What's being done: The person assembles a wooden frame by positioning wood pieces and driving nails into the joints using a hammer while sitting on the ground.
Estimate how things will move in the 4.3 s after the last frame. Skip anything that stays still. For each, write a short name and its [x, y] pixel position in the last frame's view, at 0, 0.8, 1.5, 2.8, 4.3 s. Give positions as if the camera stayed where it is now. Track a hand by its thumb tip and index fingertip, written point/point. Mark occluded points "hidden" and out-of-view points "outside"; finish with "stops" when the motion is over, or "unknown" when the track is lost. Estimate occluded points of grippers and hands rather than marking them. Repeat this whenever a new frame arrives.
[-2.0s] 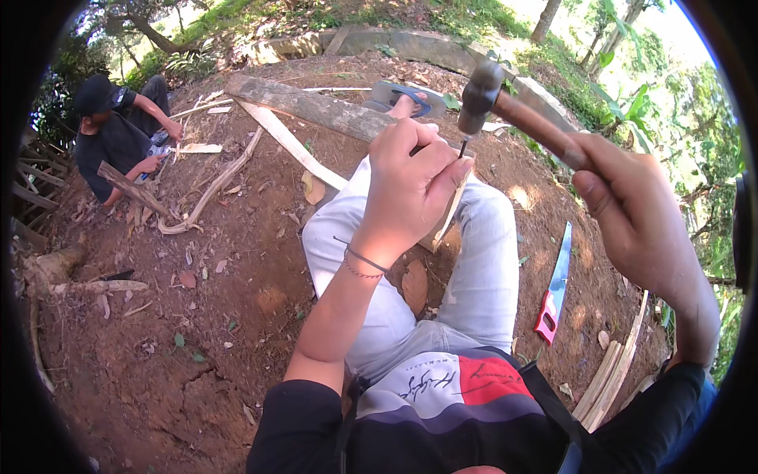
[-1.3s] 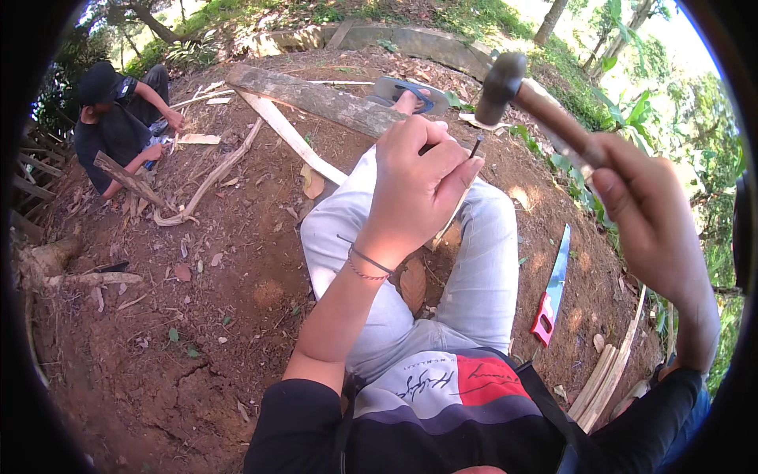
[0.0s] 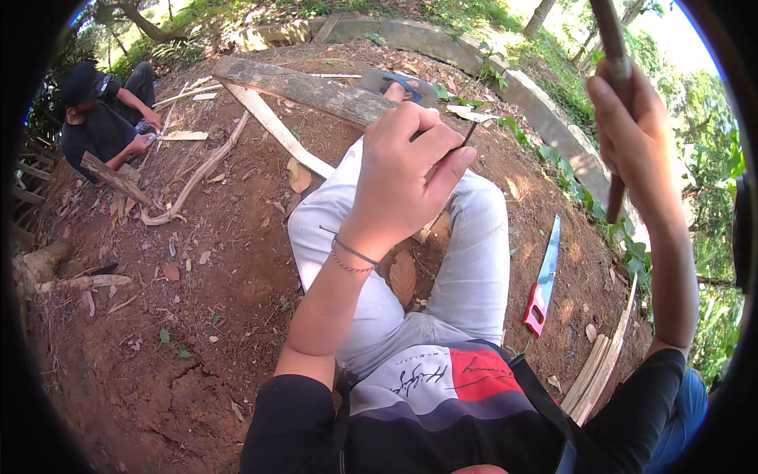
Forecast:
ball-peen hammer with wooden handle: [616, 65] [523, 90] hidden [618, 156] [498, 167]
long weathered wooden frame plank: [326, 94] [344, 65] [342, 56] [320, 80] [318, 90]
short light-brown wooden board: [426, 228] [426, 228] [428, 125] [522, 153] [425, 200]
dark metal nail: [469, 134] [486, 88] [460, 130] stops
left hand: [461, 154]/[455, 148] [466, 85]/[458, 82] [454, 135]/[448, 76] [417, 152]/[420, 79] [442, 134]/[430, 119]
right hand: [581, 89]/[576, 90] [510, 91]/[504, 104] [385, 112]/[389, 104] [545, 136]/[558, 119] [434, 187]/[455, 162]

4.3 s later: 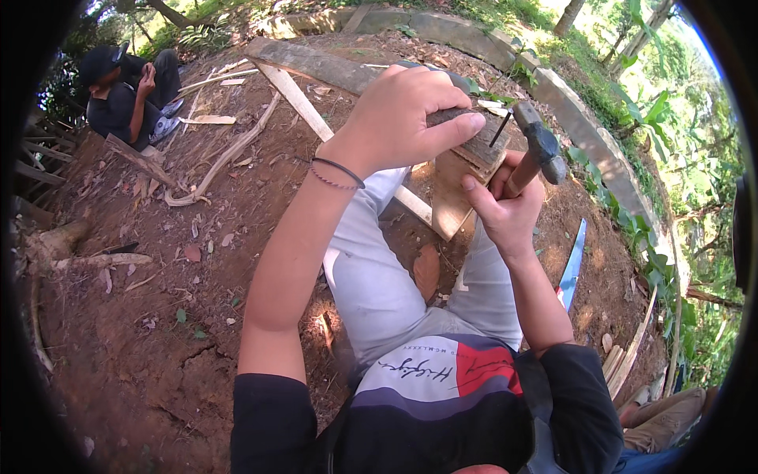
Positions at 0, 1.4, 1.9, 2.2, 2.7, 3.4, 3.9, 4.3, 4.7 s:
ball-peen hammer with wooden handle: [529, 164] [556, 164] [558, 168] [556, 178] [549, 174] [521, 167] [506, 166] [503, 170] [551, 184]
left hand: [475, 126]/[462, 111] [481, 117]/[466, 96] [485, 120]/[467, 99] [482, 118]/[466, 95] [491, 128]/[465, 109] [482, 131]/[465, 109] [471, 103]/[446, 113] [464, 100]/[439, 117] [469, 104]/[438, 123]
right hand: [464, 180]/[486, 156] [476, 167]/[497, 143] [477, 171]/[500, 150] [476, 178]/[498, 156] [488, 177]/[507, 155] [466, 177]/[493, 158] [460, 183]/[490, 162] [465, 189]/[491, 146] [533, 216]/[542, 177]

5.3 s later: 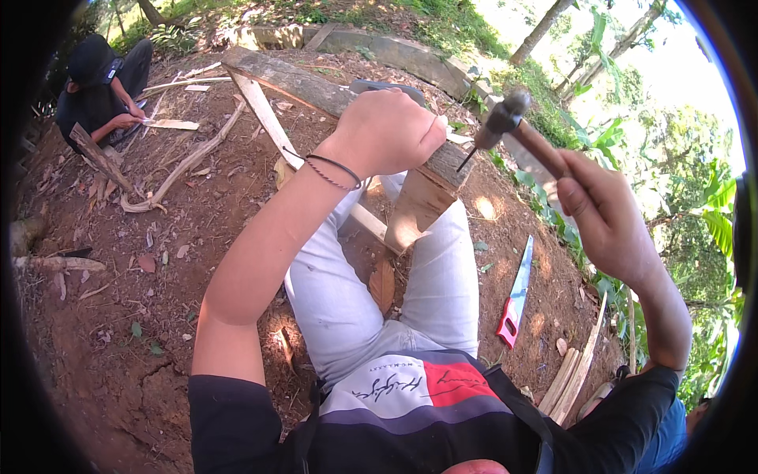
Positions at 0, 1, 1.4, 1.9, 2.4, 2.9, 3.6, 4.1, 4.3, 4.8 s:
ball-peen hammer with wooden handle: [539, 147] [557, 137] [653, 109] [633, 108] [650, 107] [652, 121] [569, 107] [549, 109] [523, 150] [526, 151]
long weathered wooden frame plank: [326, 96] [333, 92] [329, 96] [333, 95] [333, 92] [332, 89] [336, 93] [329, 95] [341, 93] [341, 89]
left hand: [434, 123]/[406, 139] [444, 119]/[413, 136] [437, 123]/[407, 140] [439, 121]/[410, 135] [440, 117]/[411, 134] [441, 117]/[411, 132] [442, 117]/[416, 128] [434, 116]/[408, 127] [444, 114]/[419, 125] [445, 113]/[422, 124]
right hand: [575, 164]/[555, 144] [594, 141]/[576, 123] [610, 140]/[578, 134] [594, 131]/[586, 132] [602, 117]/[591, 134] [655, 100]/[626, 111] [579, 136]/[581, 148] [595, 113]/[585, 133] [643, 88]/[629, 114] [560, 140]/[553, 151]

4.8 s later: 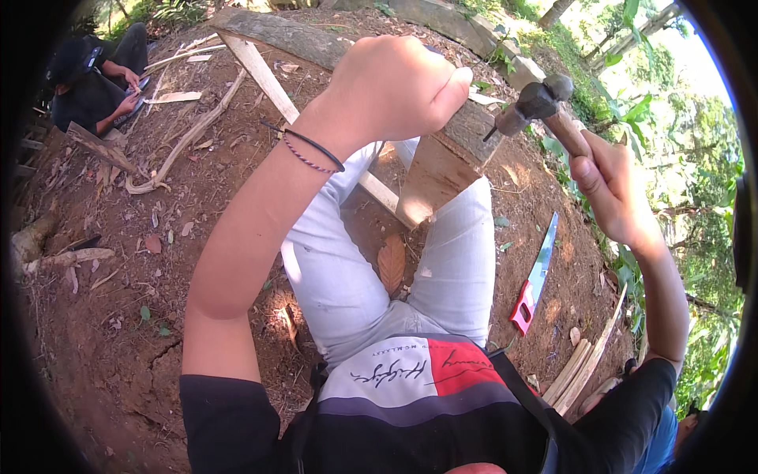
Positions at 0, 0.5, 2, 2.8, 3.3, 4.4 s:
ball-peen hammer with wooden handle: [566, 133] [561, 131] [556, 136] [587, 114] [595, 127] [480, 315]
long weathered wooden frame plank: [324, 50] [326, 49] [324, 51] [319, 46] [319, 50] [371, 62]
left hand: [463, 76]/[433, 88] [460, 74]/[428, 86] [459, 79]/[434, 92] [457, 74]/[428, 87] [450, 78]/[425, 90] [377, 19]/[370, 36]
right hand: [612, 127]/[599, 138] [616, 115]/[605, 123] [633, 108]/[618, 117] [591, 141]/[607, 142] [577, 147]/[590, 160] [511, 334]/[514, 333]

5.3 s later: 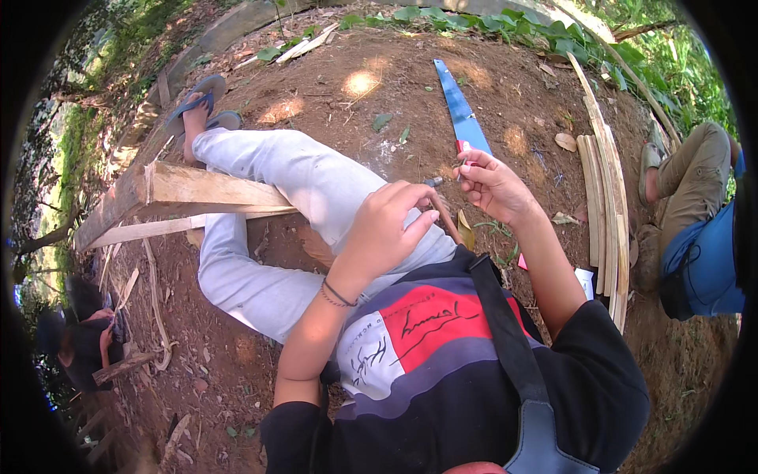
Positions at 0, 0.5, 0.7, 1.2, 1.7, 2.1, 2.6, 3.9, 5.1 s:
ball-peen hammer with wooden handle: [443, 211] hidden hidden hidden hidden hidden [442, 198] [68, 175] [79, 173]
long weathered wooden frame plank: [112, 207] [112, 207] [112, 207] [86, 233] [93, 263] stops
short light-brown wooden board: [213, 190] [213, 190] [213, 190] [191, 193] [198, 223] [208, 224] stops
dark metal nail: [459, 167] [380, 203] [348, 192] [98, 200] [102, 229] [105, 225] [102, 233] [116, 210] [117, 212]
left hand: [432, 211]/[428, 195] [399, 198]/[401, 184] [349, 199]/[350, 186] [105, 184]/[108, 172] [115, 221]/[123, 208] [120, 215]/[128, 210] [127, 218]/[124, 215] [133, 201]/[129, 199] [140, 201]/[104, 200]
right hand: [464, 167]/[462, 160] [399, 187]/[397, 194] [361, 187]/[362, 196] [169, 221]/[162, 142] [197, 241]/[161, 192] [200, 224]/[186, 173] [460, 211]/[462, 207] [98, 159]/[116, 122] [101, 143]/[115, 103]

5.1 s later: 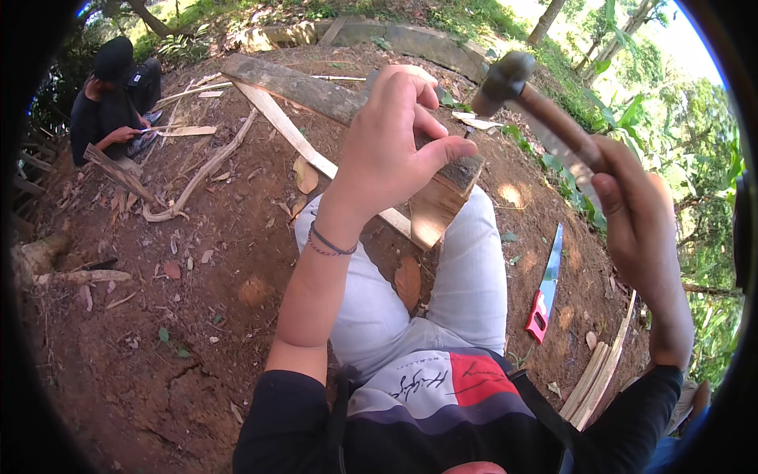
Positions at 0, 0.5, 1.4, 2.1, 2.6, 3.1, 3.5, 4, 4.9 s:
ball-peen hammer with wooden handle: [554, 120] [579, 86] [563, 115] [543, 140] [548, 144] [544, 144] [690, 169] [678, 175] [554, 160]
long weathered wooden frame plank: [332, 101] [334, 102] [344, 102] [343, 102] [348, 100] [351, 98] [351, 97] [354, 98] [358, 95]
left hand: [466, 148]/[437, 98] [460, 146]/[430, 90] [410, 100]/[388, 121] [403, 100]/[389, 120] [408, 99]/[394, 117] [408, 97]/[390, 113] [412, 97]/[390, 113] [408, 94]/[392, 115] [418, 92]/[399, 108]
right hand: [600, 168]/[591, 142] [617, 159]/[609, 130] [589, 169]/[578, 146] [619, 166]/[604, 132] [610, 164]/[605, 166] [588, 167]/[590, 174] [679, 128]/[666, 145] [654, 154]/[637, 166] [592, 189]/[595, 190]

